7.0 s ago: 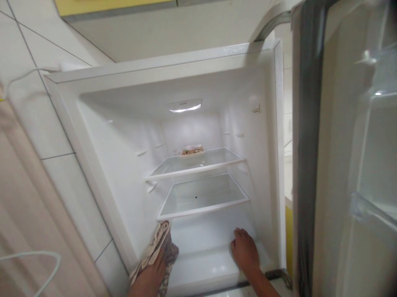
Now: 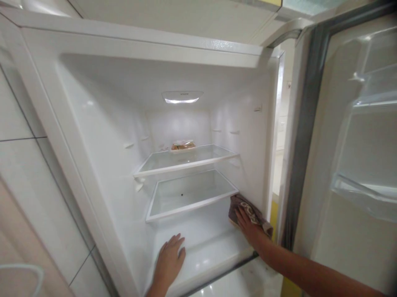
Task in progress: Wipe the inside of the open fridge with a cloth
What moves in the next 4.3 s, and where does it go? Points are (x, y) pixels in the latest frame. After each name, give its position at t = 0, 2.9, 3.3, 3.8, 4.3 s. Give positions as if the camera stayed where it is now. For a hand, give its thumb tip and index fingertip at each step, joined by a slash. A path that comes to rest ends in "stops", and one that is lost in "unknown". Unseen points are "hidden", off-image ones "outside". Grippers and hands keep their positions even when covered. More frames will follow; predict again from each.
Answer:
brown patterned cloth: (248, 214) (215, 211) (220, 196) (210, 197) (199, 198)
left hand: (181, 249)/(184, 239) (179, 251)/(183, 240) (163, 225)/(168, 219) unknown
right hand: (243, 230)/(229, 219) (223, 208)/(209, 200) (226, 192)/(216, 185) unknown

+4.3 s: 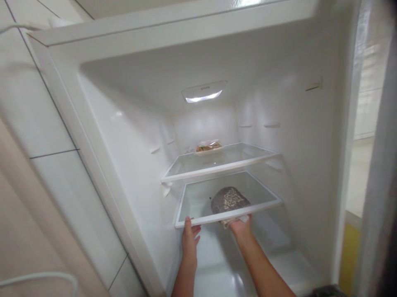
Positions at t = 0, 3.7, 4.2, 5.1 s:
brown patterned cloth: (230, 204) (271, 190) (237, 195) (206, 189)
right hand: (244, 200)/(237, 193) (261, 206)/(260, 190) (223, 209)/(224, 194) (192, 197)/(194, 187)

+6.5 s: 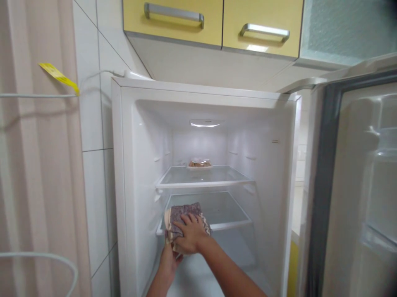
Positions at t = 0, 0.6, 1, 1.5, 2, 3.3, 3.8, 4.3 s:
brown patterned cloth: (185, 223) (183, 204) (185, 207) (188, 212) (205, 220) (241, 189) (237, 188) (234, 187)
left hand: (169, 231)/(179, 234) (174, 224)/(177, 226) (174, 225)/(179, 227) (175, 224)/(176, 225) (174, 225)/(176, 229) stops
right hand: (174, 241)/(173, 223) (173, 210)/(174, 201) unknown

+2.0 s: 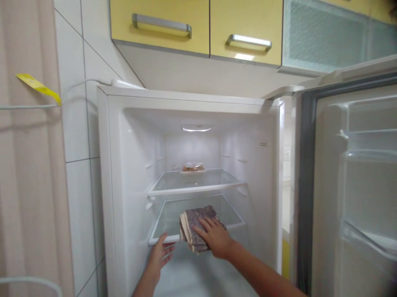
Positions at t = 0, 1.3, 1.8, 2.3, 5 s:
brown patterned cloth: (200, 226) (235, 192) (232, 191) stops
right hand: (209, 248)/(194, 229) (225, 201)/(225, 196) unknown

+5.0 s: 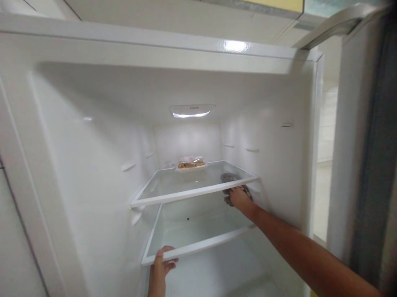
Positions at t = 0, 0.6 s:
brown patterned cloth: (234, 186) (270, 219)
right hand: (227, 199)/(228, 197) (262, 236)/(255, 226)

